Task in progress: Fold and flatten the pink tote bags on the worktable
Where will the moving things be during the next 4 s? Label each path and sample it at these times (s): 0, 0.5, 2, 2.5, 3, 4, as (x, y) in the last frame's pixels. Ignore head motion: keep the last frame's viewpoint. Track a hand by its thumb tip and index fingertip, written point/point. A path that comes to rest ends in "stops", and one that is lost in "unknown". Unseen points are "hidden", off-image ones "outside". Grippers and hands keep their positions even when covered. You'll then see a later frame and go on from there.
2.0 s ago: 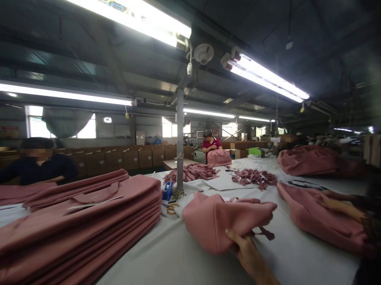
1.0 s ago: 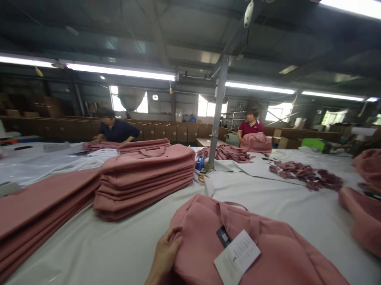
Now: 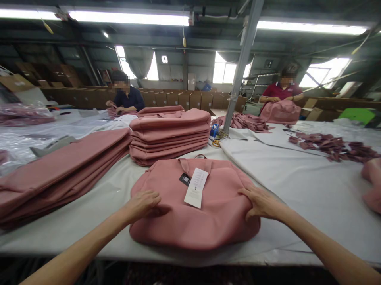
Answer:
pink tote bag with hang tags: (195, 203) (203, 208) (186, 189) (179, 188) (188, 194) (185, 189)
left hand: (157, 207)/(156, 206) (151, 197)/(146, 203) (138, 200)/(148, 198) (134, 202)/(147, 199) (167, 200)/(170, 189) (210, 186)/(208, 188)
right hand: (248, 218)/(238, 196) (254, 203)/(257, 196) unknown

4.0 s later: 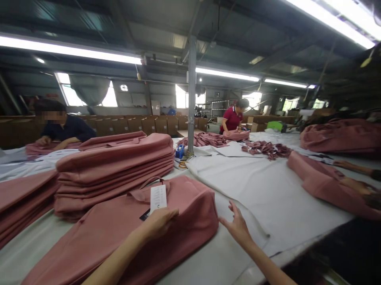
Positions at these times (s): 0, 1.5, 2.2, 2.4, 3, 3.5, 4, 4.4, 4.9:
pink tote bag with hang tags: (140, 236) (135, 257) (147, 246) (149, 247) (163, 245) (163, 247) (162, 249) (145, 261) (135, 265)
right hand: (220, 216)/(224, 203) (219, 238)/(219, 213) (218, 235)/(206, 234) (223, 245)/(207, 242) (218, 241)/(206, 233) (214, 228)/(209, 226) unknown

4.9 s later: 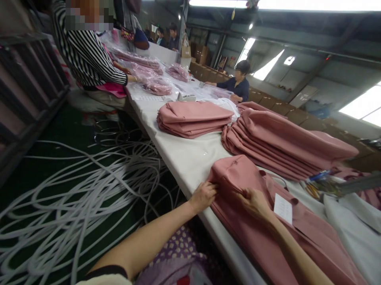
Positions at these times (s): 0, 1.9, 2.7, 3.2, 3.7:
pink tote bag with hang tags: (280, 230) (252, 211) (261, 219) (264, 224) (274, 241)
right hand: (234, 192)/(239, 201) outside outside outside outside

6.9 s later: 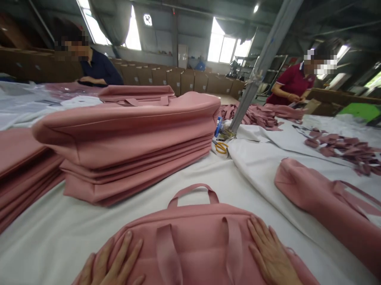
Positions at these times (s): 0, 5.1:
pink tote bag with hang tags: (196, 253) (203, 226)
right hand: (254, 243)/(252, 222) (197, 200)/(201, 213)

